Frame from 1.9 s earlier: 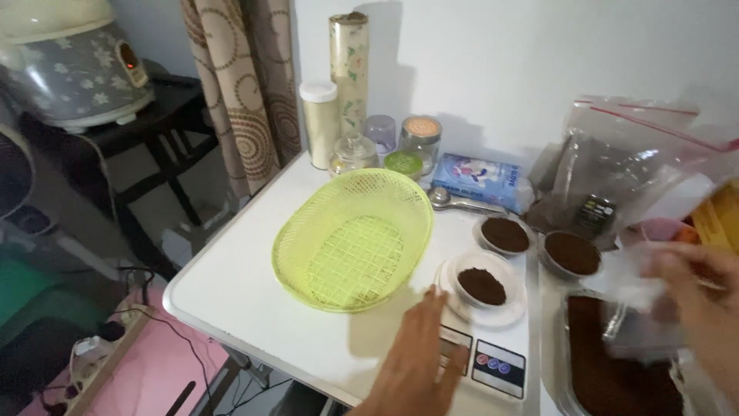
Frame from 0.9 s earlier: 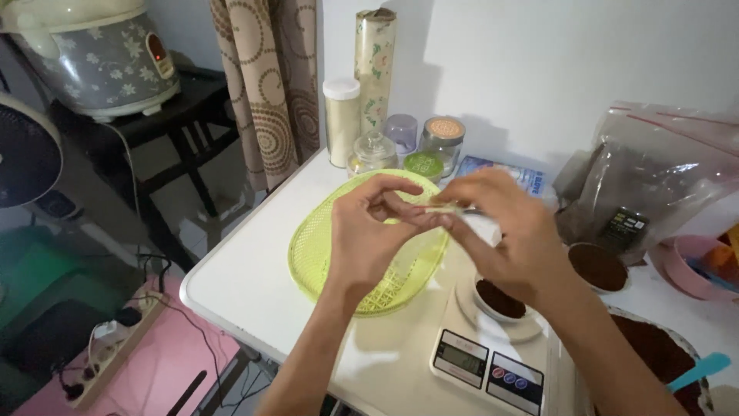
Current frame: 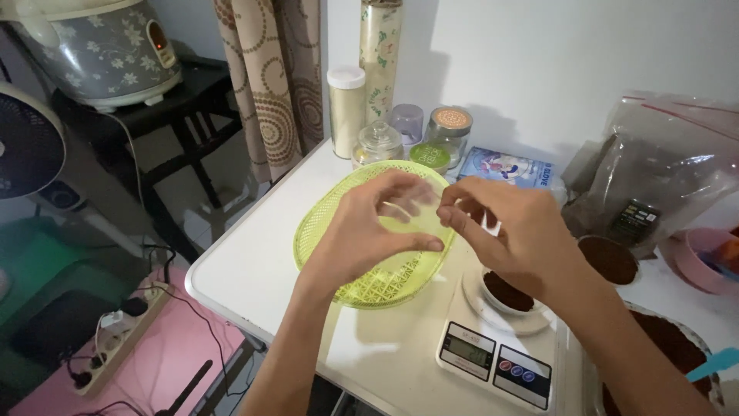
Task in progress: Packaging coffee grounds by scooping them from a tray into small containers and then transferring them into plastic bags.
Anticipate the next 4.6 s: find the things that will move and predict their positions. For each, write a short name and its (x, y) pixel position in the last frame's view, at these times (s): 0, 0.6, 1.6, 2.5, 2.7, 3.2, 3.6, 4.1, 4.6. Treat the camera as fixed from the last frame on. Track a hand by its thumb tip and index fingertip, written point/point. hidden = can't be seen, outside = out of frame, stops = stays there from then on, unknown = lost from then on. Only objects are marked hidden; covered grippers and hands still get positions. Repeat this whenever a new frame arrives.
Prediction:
small clear plastic zip bag: (423, 210) (439, 212) (431, 224) (431, 224) (432, 222) (436, 225) (454, 230) (506, 258) (522, 248)
left hand: (445, 244)/(429, 191) (453, 242)/(447, 176) (454, 240)/(442, 208) (451, 233)/(446, 204) (454, 233)/(447, 198) (459, 236)/(448, 215) (486, 238)/(479, 214) (533, 280)/(525, 222) (555, 264)/(537, 234)
right hand: (444, 215)/(446, 215) (445, 222)/(440, 226) (443, 223)/(434, 208) (440, 222)/(435, 207) (447, 220)/(438, 208) (454, 228)/(447, 211) (519, 202)/(517, 233) (517, 242)/(507, 214) (540, 223)/(537, 214)

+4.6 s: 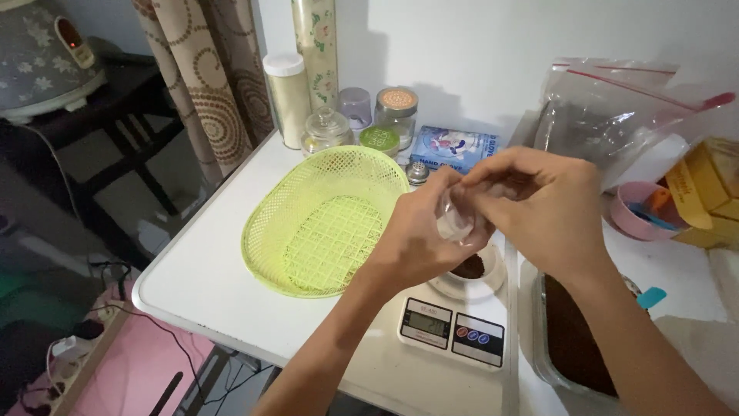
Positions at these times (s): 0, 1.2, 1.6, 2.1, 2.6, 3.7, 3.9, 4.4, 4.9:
small clear plastic zip bag: (455, 217) (463, 230) (454, 225) (443, 235) (442, 249) (429, 254) (433, 252) (439, 255) (441, 259)
turquoise plastic spoon: (649, 299) (640, 307) (676, 308) (673, 280) (546, 243) (505, 245) (501, 249) (530, 232) (496, 240)
left hand: (485, 229)/(469, 202) (501, 235)/(492, 201) (490, 230)/(480, 206) (473, 241)/(465, 224) (473, 260)/(469, 237) (446, 254)/(439, 238) (451, 255)/(441, 238) (461, 263)/(447, 240) (462, 264)/(446, 240)
right hand: (469, 192)/(464, 183) (627, 288)/(637, 326) (679, 285)/(674, 315) (691, 262)/(671, 274) (562, 230)/(550, 232) (515, 235)/(503, 248) (508, 239)/(496, 248) (553, 223)/(539, 221) (516, 227)/(501, 229)

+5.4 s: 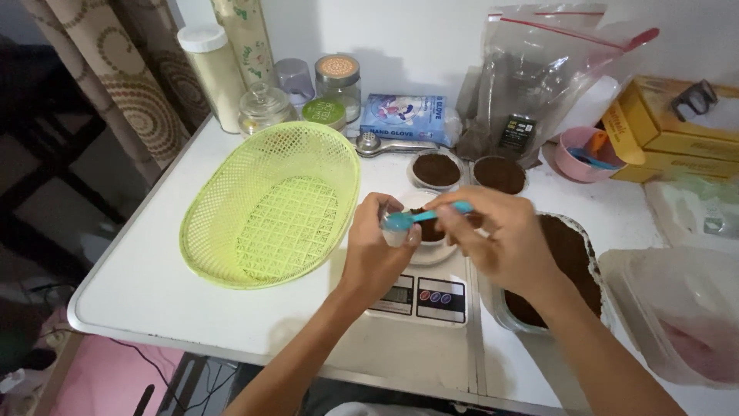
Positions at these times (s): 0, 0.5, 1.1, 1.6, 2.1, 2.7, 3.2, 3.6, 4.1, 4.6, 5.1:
small clear plastic zip bag: (394, 229) (388, 224) (394, 228) (397, 230) (401, 234) (387, 228) (386, 225) (391, 229) (402, 223) (404, 207) (409, 208)
turquoise plastic spoon: (425, 216) (457, 212) (458, 213) (472, 204) (439, 214) (471, 217) (444, 228) (466, 221) (482, 212) (471, 189) (451, 194)
left hand: (415, 229)/(397, 209) (407, 227)/(395, 209) (411, 230)/(398, 211) (418, 231)/(405, 216) (418, 233)/(406, 217) (403, 228)/(389, 213) (406, 228)/(393, 215) (414, 231)/(400, 212) (427, 230)/(410, 198) (427, 211)/(410, 190) (431, 213)/(415, 190)
right hand: (442, 208)/(428, 212) (471, 203)/(461, 213) (478, 201)/(468, 205) (494, 192)/(482, 194) (450, 202)/(439, 207) (491, 219)/(482, 212) (457, 226)/(447, 221) (487, 217)/(477, 216) (511, 209)/(500, 210) (499, 183)/(488, 184) (462, 191)/(453, 188)

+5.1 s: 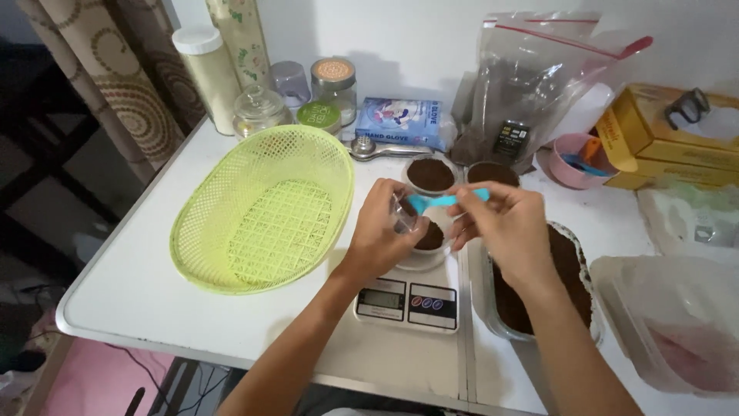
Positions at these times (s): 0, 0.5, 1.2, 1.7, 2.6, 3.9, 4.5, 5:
small clear plastic zip bag: (403, 214) (391, 223) (391, 221) (389, 220) (393, 225) stops
turquoise plastic spoon: (445, 201) (445, 211) (444, 219) (463, 227) (477, 211) (477, 205) stops
left hand: (425, 219)/(409, 197) (412, 226)/(399, 205) (404, 219)/(399, 205) (402, 221)/(398, 206) (413, 226)/(402, 209) (416, 225)/(410, 208) (418, 226)/(415, 209) (416, 226)/(410, 215)
right hand: (455, 198)/(447, 195) (464, 210)/(455, 206) (458, 218)/(451, 217) (475, 214)/(470, 223) (496, 197)/(486, 204) (497, 192)/(483, 197) (502, 192)/(488, 198) (503, 191)/(490, 198)

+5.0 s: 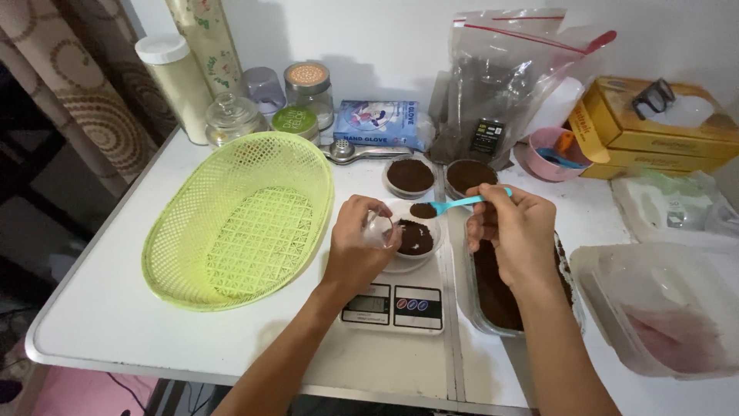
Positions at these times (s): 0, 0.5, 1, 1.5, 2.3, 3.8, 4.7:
turquoise plastic spoon: (460, 203) (451, 202) (403, 229) (448, 214) (443, 229) (411, 223) (429, 224)
right hand: (479, 187)/(467, 194) (471, 187)/(459, 194) (395, 226)/(387, 226) (460, 208)/(454, 208) (451, 214)/(447, 230) (415, 216)/(408, 218) (441, 221)/(436, 220)

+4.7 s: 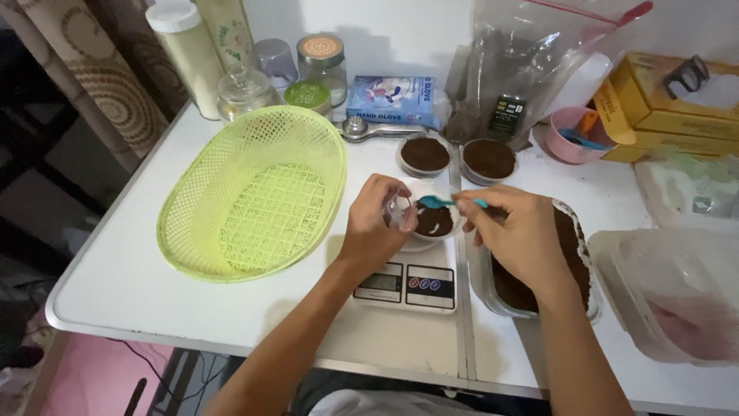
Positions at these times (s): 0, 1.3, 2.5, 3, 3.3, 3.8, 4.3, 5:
small clear plastic zip bag: (396, 209) (387, 208) (386, 204) (386, 205) (388, 203) (385, 203) stops
turquoise plastic spoon: (449, 203) (457, 201) (463, 194) (437, 209) (426, 221) (438, 210) (439, 199) (433, 210)
left hand: (413, 209)/(408, 196) (402, 206)/(395, 194) (399, 207)/(392, 194) (399, 203)/(394, 190) (400, 198)/(399, 187) (403, 198)/(401, 189) (398, 195)/(399, 185) (397, 193)/(398, 186)
right hand: (462, 200)/(456, 199) (475, 188)/(469, 196) (472, 184)/(471, 189) (448, 215)/(439, 212) (449, 227)/(431, 222) (453, 216)/(444, 211) stops

